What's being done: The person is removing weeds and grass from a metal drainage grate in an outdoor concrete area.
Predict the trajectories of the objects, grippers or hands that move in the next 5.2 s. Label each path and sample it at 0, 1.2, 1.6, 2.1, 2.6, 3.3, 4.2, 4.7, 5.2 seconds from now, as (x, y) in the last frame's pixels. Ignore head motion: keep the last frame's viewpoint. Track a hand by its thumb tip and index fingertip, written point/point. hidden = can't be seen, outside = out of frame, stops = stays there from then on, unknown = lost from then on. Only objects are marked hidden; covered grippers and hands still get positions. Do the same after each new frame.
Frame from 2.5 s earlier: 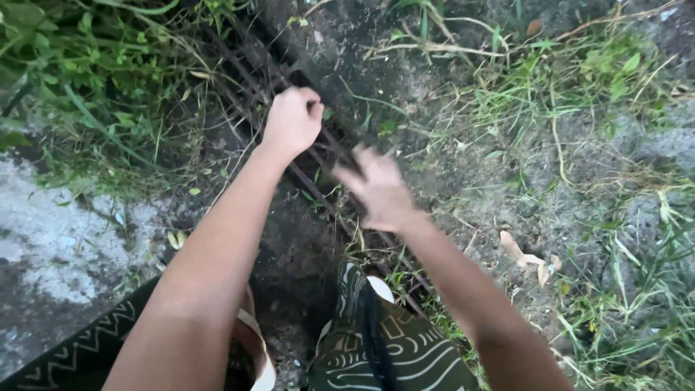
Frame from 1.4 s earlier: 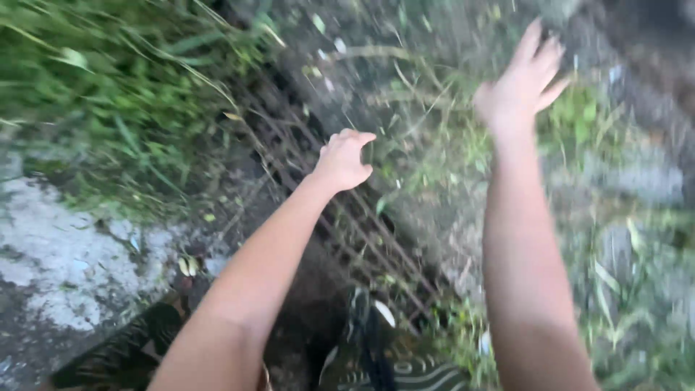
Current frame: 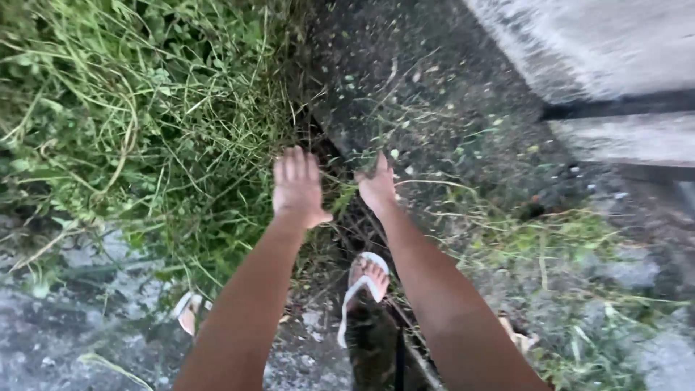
tangled bundle of grass and weeds: (185, 125) (237, 124) (181, 82) outside outside (112, 16) (248, 40) (241, 71) (230, 76)
left hand: (329, 221)/(309, 154) (277, 214)/(278, 211) (105, 172)/(109, 162) unknown
right hand: (359, 172)/(380, 152) (316, 177)/(314, 185) (203, 119)/(207, 133) unknown

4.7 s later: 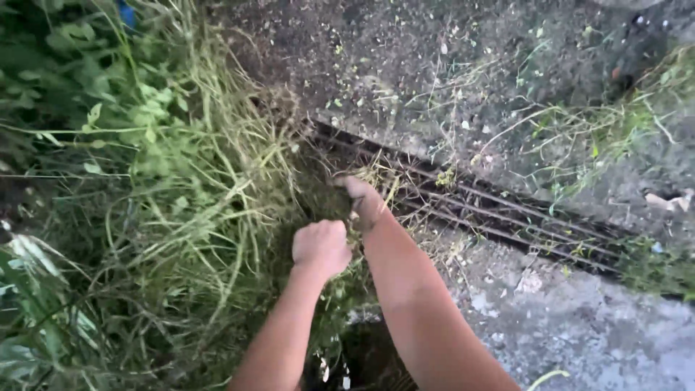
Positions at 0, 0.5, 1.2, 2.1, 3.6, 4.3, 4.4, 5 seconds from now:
tangled bundle of grass and weeds: (255, 201) (249, 206) outside outside stops
left hand: (343, 249)/(337, 242) (319, 274)/(318, 268) outside outside unknown
right hand: (332, 173)/(327, 171) (339, 201)/(347, 193) outside (142, 263)/(151, 225) unknown

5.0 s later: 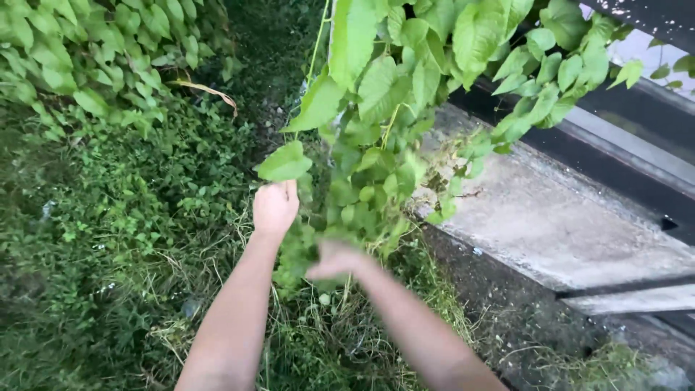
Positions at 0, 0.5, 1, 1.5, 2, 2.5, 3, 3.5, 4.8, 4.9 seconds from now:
vine with heart-shaped leaves: (375, 125) (379, 126) (380, 160) (361, 148) (350, 144) (352, 171) (362, 173) (336, 188) (182, 278) (160, 291)
left hand: (294, 177)/(291, 195) (328, 230)/(318, 238) (336, 239)/(328, 216) (260, 249)/(249, 232) (317, 177)/(293, 164) (337, 229)/(323, 198) (344, 230)/(340, 220) (319, 218)/(313, 202) (124, 297)/(118, 286) (71, 306)/(58, 302)
right hand: (310, 262)/(320, 244) (332, 156)/(333, 143) (339, 314)/(346, 309) (376, 114)/(397, 99) (322, 172)/(323, 174) (319, 241)/(319, 229) (330, 250)/(340, 232) (313, 228)/(310, 227) (333, 284)/(328, 283) (316, 294)/(314, 296)

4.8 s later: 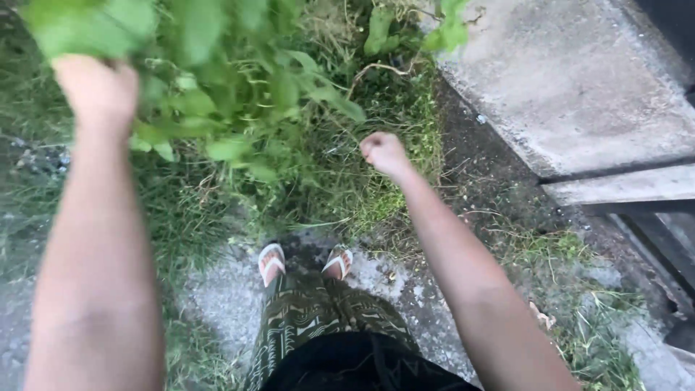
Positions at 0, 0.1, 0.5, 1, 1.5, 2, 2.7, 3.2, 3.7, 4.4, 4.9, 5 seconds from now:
tangled bundle of grass and weeds: (337, 174) (337, 174) (337, 174) (337, 174) (337, 174) (337, 174) (337, 174) (390, 207) (386, 198) (362, 168) (356, 155) (356, 155)
vine with heart-shaped leaves: (201, 65) (174, 70) (256, 90) (290, 98) (165, 48) (281, 136) (281, 136) (281, 136) (281, 136) (281, 136) (285, 21) (277, 39)
left hand: (118, 54)/(110, 34) (49, 35)/(29, 20) (205, 64)/(192, 59) (167, 99)/(131, 76) (158, 92)/(101, 49) (323, 158)/(305, 133) (450, 230)/(456, 192) (414, 225)/(424, 204) (409, 214)/(408, 198) (368, 137)/(370, 128) (271, 94)/(252, 83) (264, 91)/(248, 78)
right hand: (367, 151)/(361, 147) (343, 153)/(340, 153) (299, 148)/(307, 125) (229, 117)/(238, 105) (206, 31)/(202, 29) (412, 184)/(410, 188) (440, 217)/(450, 226) (440, 227)/(429, 245) (388, 205)/(385, 202) (360, 140)/(352, 136) (428, 186)/(428, 185) (426, 205)/(426, 200)

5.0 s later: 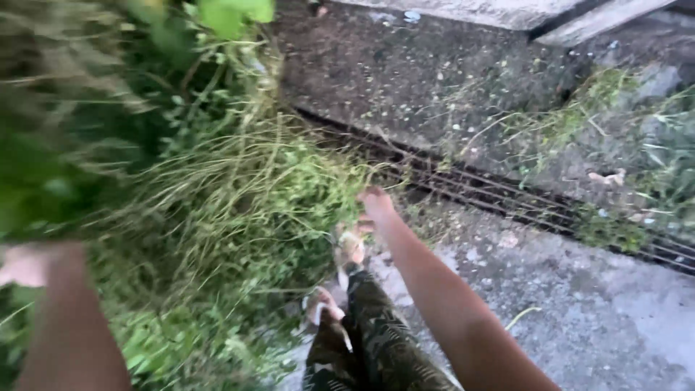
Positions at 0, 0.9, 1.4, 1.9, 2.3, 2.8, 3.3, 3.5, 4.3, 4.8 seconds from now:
tangled bundle of grass and weeds: (250, 212) (339, 156) (294, 172) (298, 173) (297, 182) (304, 204) (155, 248) outside (184, 249) (257, 189)
vine with heart-shaped leaves: (38, 174) outside stops
left hand: (83, 247)/(50, 252) (340, 120)/(335, 104) (357, 190)/(334, 139) (369, 191)/(358, 191) (364, 187)/(362, 190) (368, 207)/(362, 214) (89, 219)/(85, 199) outside (201, 187)/(159, 130) (224, 167)/(233, 135)
right hand: (364, 199)/(362, 189) (315, 173)/(306, 148) (389, 179)/(387, 183) (360, 159)/(358, 172) (357, 180)/(364, 173) (354, 185)/(365, 181) (131, 174)/(138, 177) outside (361, 173)/(366, 169) (345, 127)/(353, 107)

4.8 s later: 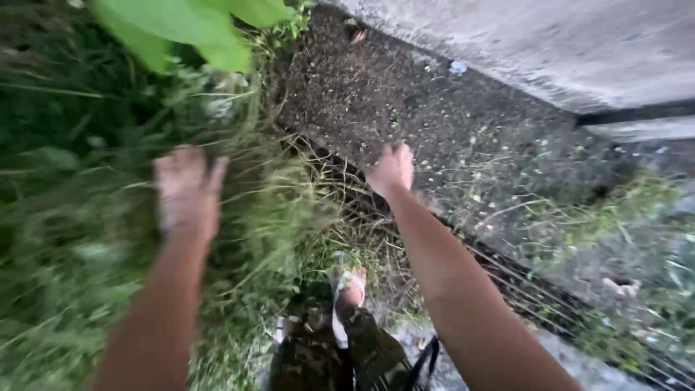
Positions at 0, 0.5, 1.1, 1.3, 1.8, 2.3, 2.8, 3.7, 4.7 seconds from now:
tangled bundle of grass and weeds: (233, 228) (232, 217) (236, 214) (228, 222) (184, 240) (178, 228) (212, 231) (116, 228) (213, 178)
left hand: (196, 193)/(220, 153) (165, 219)/(191, 164) (189, 213)/(185, 153) (183, 225)/(169, 166) (191, 149)/(147, 164) (200, 255)/(182, 248) (185, 235)/(159, 189) (109, 125)/(121, 105) outside
right hand: (371, 171)/(388, 148) (322, 186)/(329, 174) (302, 202)/(303, 202) (291, 202)/(295, 204) (241, 231)/(254, 235) outside (228, 80)/(239, 67) (176, 236)/(197, 206) (316, 165)/(313, 175)

